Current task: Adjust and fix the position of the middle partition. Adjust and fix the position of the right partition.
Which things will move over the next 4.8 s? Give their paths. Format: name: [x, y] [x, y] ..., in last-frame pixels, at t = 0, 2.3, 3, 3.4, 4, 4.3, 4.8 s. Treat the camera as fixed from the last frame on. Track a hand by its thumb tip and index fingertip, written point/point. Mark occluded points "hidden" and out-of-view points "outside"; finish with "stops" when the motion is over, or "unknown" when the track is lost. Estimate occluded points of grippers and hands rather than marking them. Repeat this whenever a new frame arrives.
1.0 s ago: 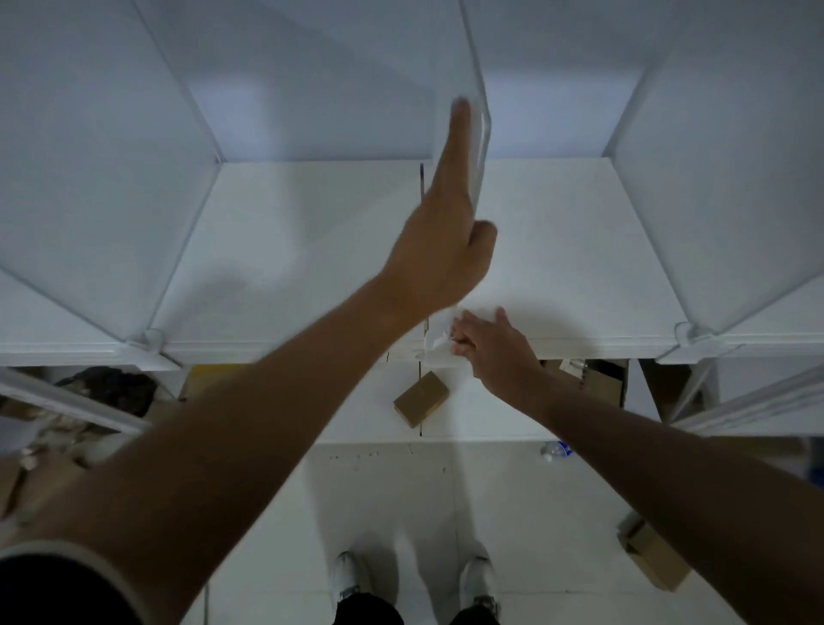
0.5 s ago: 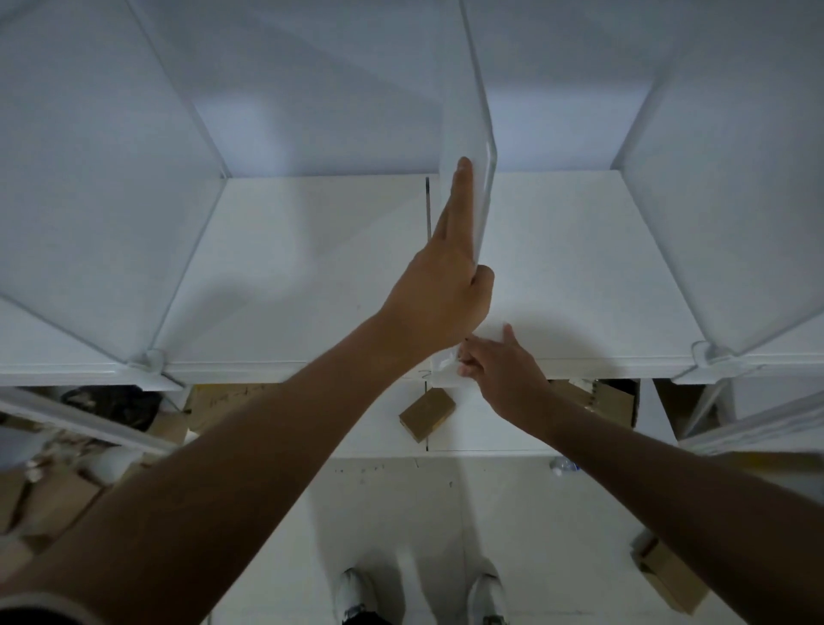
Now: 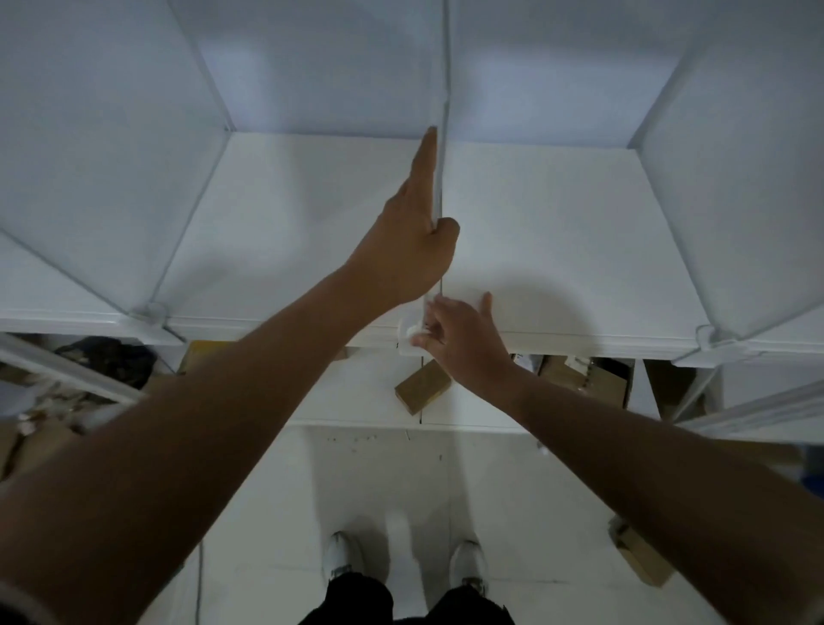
translucent plastic partition panel: [442, 135] [462, 136] stops
translucent plastic partition panel: [747, 167] [747, 167] [747, 167] [747, 167] [782, 152] [781, 151] [796, 158]
left hand: [440, 217]/[435, 143] [762, 268]/[688, 185] [805, 309]/[798, 221] [718, 356]/[702, 318] [740, 350]/[730, 346] [730, 352]/[724, 347] [750, 349]/[734, 343]
right hand: [413, 335]/[433, 334] [561, 356]/[551, 334] [783, 363]/outside [790, 343]/[802, 278] outside [823, 283]/[817, 202] outside/[794, 244]

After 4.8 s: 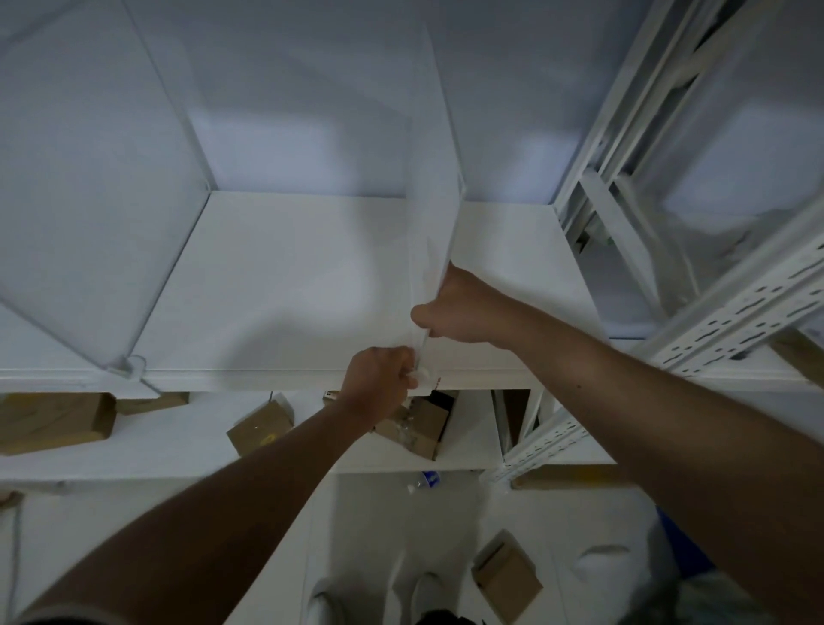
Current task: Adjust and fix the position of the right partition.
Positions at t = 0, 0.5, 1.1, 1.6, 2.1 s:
translucent plastic partition panel: [435, 206] [461, 203] [465, 202] [466, 206] [467, 209]
left hand: [417, 375]/[407, 370] [436, 375]/[426, 373] [440, 374]/[432, 367] stops
right hand: [415, 317]/[414, 280] [442, 320]/[426, 285] [446, 316]/[432, 288] [452, 315]/[428, 276] [445, 318]/[438, 281]

